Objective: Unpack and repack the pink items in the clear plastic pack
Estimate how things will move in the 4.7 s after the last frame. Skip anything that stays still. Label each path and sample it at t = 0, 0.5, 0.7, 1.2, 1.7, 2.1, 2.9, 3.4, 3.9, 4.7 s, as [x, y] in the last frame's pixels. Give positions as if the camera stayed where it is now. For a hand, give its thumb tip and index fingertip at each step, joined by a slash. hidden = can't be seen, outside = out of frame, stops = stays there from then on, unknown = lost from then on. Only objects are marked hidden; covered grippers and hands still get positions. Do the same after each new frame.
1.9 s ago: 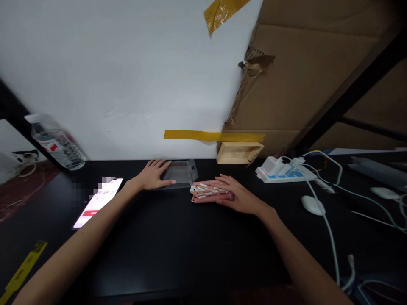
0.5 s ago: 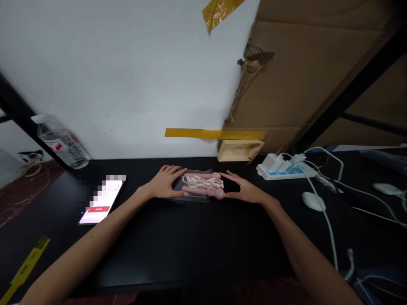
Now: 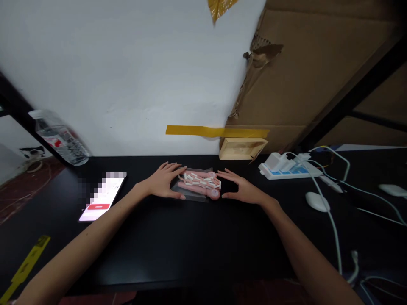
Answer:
bundled pink jump rope: [200, 184] [199, 184] [199, 184] [197, 184] [191, 182] [190, 182] [188, 180] [187, 179] [186, 179] [189, 181]
left hand: [185, 200]/[188, 168] [186, 202]/[190, 170] [186, 203]/[189, 170] [187, 202]/[189, 171] [188, 201]/[189, 170] [190, 201]/[190, 170] [187, 197]/[187, 168] [184, 196]/[186, 166] [185, 197]/[185, 169] [176, 176]/[180, 173]
right hand: [221, 196]/[215, 174] [216, 197]/[214, 176] [216, 197]/[215, 173] [212, 196]/[210, 175] [201, 195]/[199, 173] [212, 182]/[209, 171] [208, 186]/[203, 173] [209, 183]/[207, 171] [199, 196]/[200, 175] [204, 190]/[201, 174]

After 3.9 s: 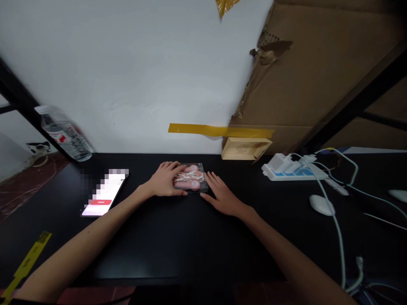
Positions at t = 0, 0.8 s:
left hand: [187, 195]/[187, 167] [177, 174]/[182, 172]

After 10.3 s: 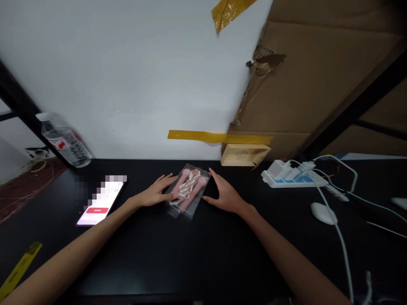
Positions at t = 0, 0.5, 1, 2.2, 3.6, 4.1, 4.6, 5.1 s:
clear plastic box: [188, 191] [180, 183] [185, 187] [183, 188] [185, 184] [187, 188] [182, 180] [177, 170]
bundled pink jump rope: [188, 189] [182, 183] [185, 187] [186, 188] [197, 183] [199, 188] [211, 183] [219, 189]
left hand: [177, 195]/[181, 178] [187, 191]/[184, 170] [189, 202]/[187, 177] [184, 206]/[190, 177] [179, 199]/[183, 173] [181, 205]/[187, 175] [178, 195]/[181, 170] [173, 176]/[171, 165]
right hand: [204, 196]/[208, 169] [208, 193]/[202, 185] [202, 206]/[203, 181] [199, 195]/[198, 184] [219, 185]/[215, 173] [207, 198]/[200, 182] [217, 191]/[212, 177] [228, 200]/[217, 182]

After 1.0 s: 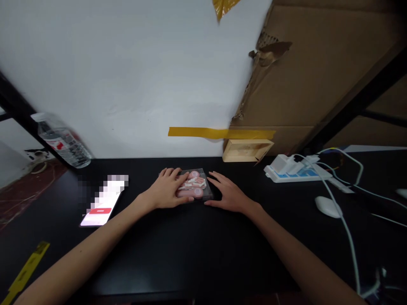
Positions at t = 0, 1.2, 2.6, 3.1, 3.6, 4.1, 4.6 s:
clear plastic box: [188, 185] [186, 186] [187, 182] [190, 186] [184, 178] [179, 167] [193, 166]
bundled pink jump rope: [188, 185] [189, 185] [200, 181] [202, 185] [214, 179] [222, 185] [193, 192]
left hand: [193, 199]/[190, 174] [187, 203]/[192, 174] [182, 197]/[186, 170] [184, 203]/[189, 173] [181, 193]/[182, 167] [175, 173]/[172, 163] [179, 174]/[184, 164]
right hand: [206, 203]/[205, 178] [202, 192]/[200, 181] [222, 181]/[218, 170] [210, 195]/[203, 179] [220, 188]/[214, 173] [232, 196]/[220, 178] [200, 204]/[194, 185]

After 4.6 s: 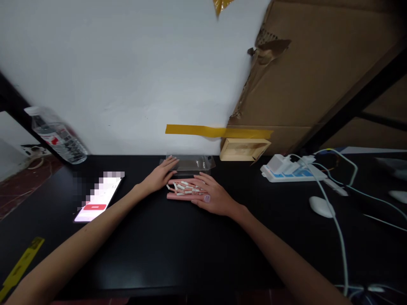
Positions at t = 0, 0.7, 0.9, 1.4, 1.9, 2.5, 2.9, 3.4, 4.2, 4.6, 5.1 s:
bundled pink jump rope: [188, 190] [192, 187] [192, 187] [191, 186] [192, 187] [192, 190] [192, 190] [193, 190] [195, 190] [194, 188] [192, 180]
left hand: [175, 171]/[180, 161] [182, 196]/[185, 176] [183, 196]/[185, 177] [183, 197]/[182, 175] [184, 199]/[182, 175] [185, 201]/[181, 179] [184, 200]/[182, 178] [185, 201]/[181, 178] [192, 203]/[192, 180] [188, 201]/[192, 178] [188, 190]/[191, 178]
right hand: [195, 201]/[189, 182] [195, 200]/[197, 172] [197, 201]/[198, 172] [195, 198]/[196, 171] [201, 205]/[202, 170] [199, 208]/[199, 172] [199, 204]/[199, 172] unknown

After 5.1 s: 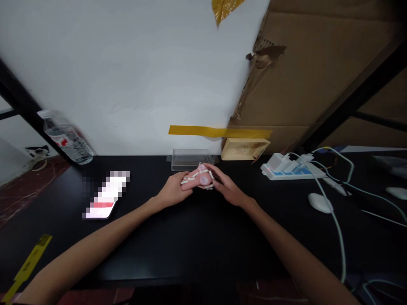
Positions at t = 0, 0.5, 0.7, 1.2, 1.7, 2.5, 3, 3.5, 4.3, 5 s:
bundled pink jump rope: [196, 178] [192, 184] [193, 184] [193, 186] [195, 189] [195, 188] [195, 188] [195, 188] [191, 186] [194, 183]
left hand: [192, 188]/[194, 177] [194, 175]/[203, 188] [198, 183]/[205, 190] [199, 192]/[208, 191] [198, 198]/[211, 197] [192, 186]/[213, 191] [188, 185]/[211, 189] [188, 186]/[210, 189] [193, 187]/[205, 191] [196, 198]/[190, 181]
right hand: [211, 182]/[203, 164] [199, 148]/[179, 154] [200, 152]/[181, 159] [197, 156]/[181, 164] [201, 159]/[179, 165] unknown

